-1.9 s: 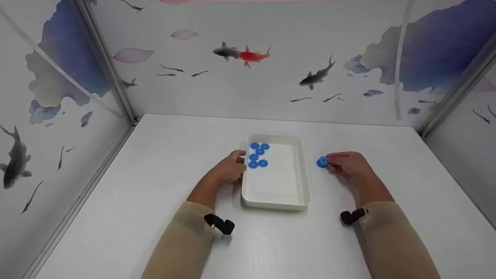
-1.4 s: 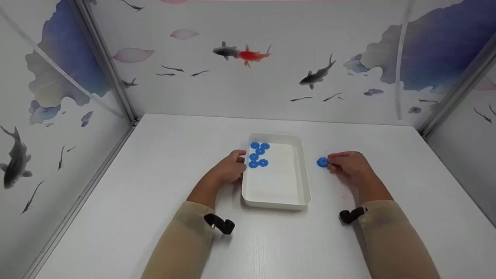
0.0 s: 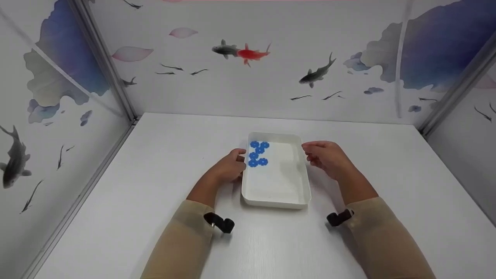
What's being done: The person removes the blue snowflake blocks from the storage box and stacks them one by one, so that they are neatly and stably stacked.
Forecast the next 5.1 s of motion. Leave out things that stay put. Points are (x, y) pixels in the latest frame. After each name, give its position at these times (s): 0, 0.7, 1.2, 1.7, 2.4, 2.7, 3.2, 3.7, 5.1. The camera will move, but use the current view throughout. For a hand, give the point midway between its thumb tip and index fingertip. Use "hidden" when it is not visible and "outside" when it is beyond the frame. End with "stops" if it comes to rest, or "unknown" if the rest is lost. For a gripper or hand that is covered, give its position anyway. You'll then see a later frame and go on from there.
blue snowflake block: (263, 162) (263, 162) (263, 162) (263, 162) (263, 162) (263, 162) (263, 161) (263, 161) (311, 148)
right hand: (306, 147) (278, 137) (265, 135) (264, 148) (266, 158) (267, 161) (268, 162) (267, 156) (315, 146)

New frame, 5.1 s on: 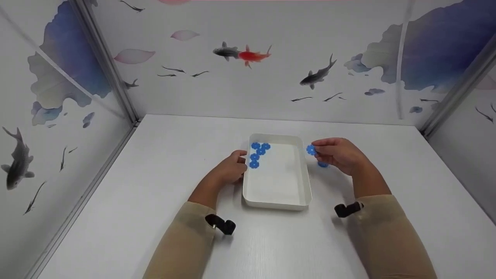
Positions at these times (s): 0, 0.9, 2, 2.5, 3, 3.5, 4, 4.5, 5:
blue snowflake block: (312, 150) (326, 158) (324, 161) stops
right hand: (316, 147) (332, 156) (332, 158) (333, 158) (328, 150) (305, 144) (285, 133) (274, 129) (269, 132)

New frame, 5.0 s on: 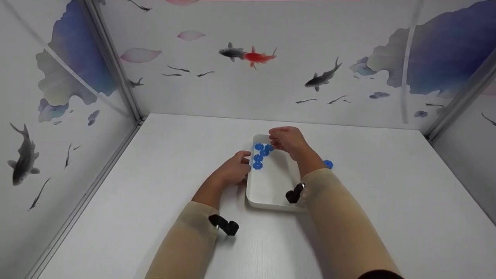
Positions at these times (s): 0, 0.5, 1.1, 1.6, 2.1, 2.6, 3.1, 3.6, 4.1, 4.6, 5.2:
blue snowflake block: (269, 147) (269, 147) (270, 149) (272, 149) (272, 148) (271, 138) (293, 137) (322, 147) (329, 156) (329, 161) (327, 163)
right hand: (273, 133) (277, 141) (276, 147) (277, 148) (276, 148) (278, 137) (299, 135) (327, 145) (334, 155) (335, 159) (334, 162)

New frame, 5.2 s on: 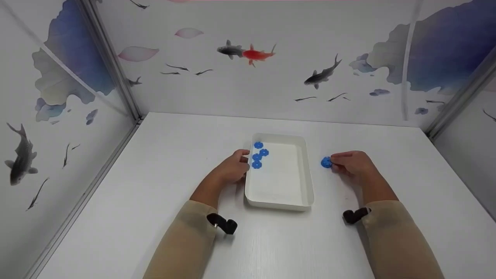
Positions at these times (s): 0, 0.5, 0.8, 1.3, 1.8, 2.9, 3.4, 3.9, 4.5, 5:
right hand: (334, 160) (334, 160) (334, 159) (323, 149) (308, 144) (266, 136) (263, 144) (263, 158) (262, 164) (262, 166)

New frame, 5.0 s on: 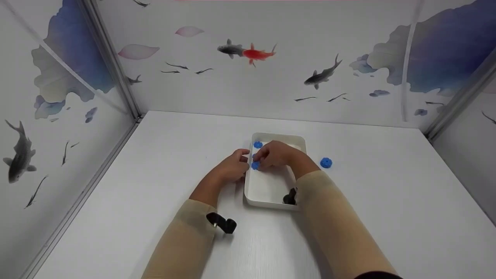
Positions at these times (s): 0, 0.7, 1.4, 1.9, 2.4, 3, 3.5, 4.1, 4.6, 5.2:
blue snowflake block: (256, 165) (257, 164) (262, 145) (285, 140) (300, 143) (324, 151) (328, 157) (327, 160) stops
right hand: (261, 165) (263, 159) (268, 143) (290, 137) (307, 141) (329, 149) (334, 155) (335, 159) (335, 159) (334, 153)

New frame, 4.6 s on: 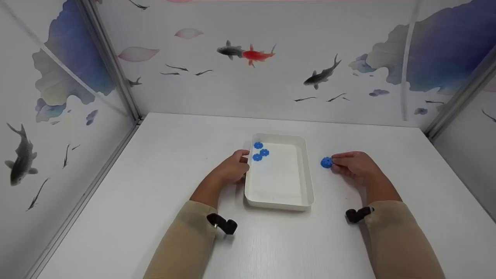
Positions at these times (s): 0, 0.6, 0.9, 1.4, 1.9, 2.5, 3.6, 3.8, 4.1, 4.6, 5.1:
right hand: (335, 159) (334, 153) (326, 150) (306, 146) (284, 136) (272, 133) (270, 147) stops

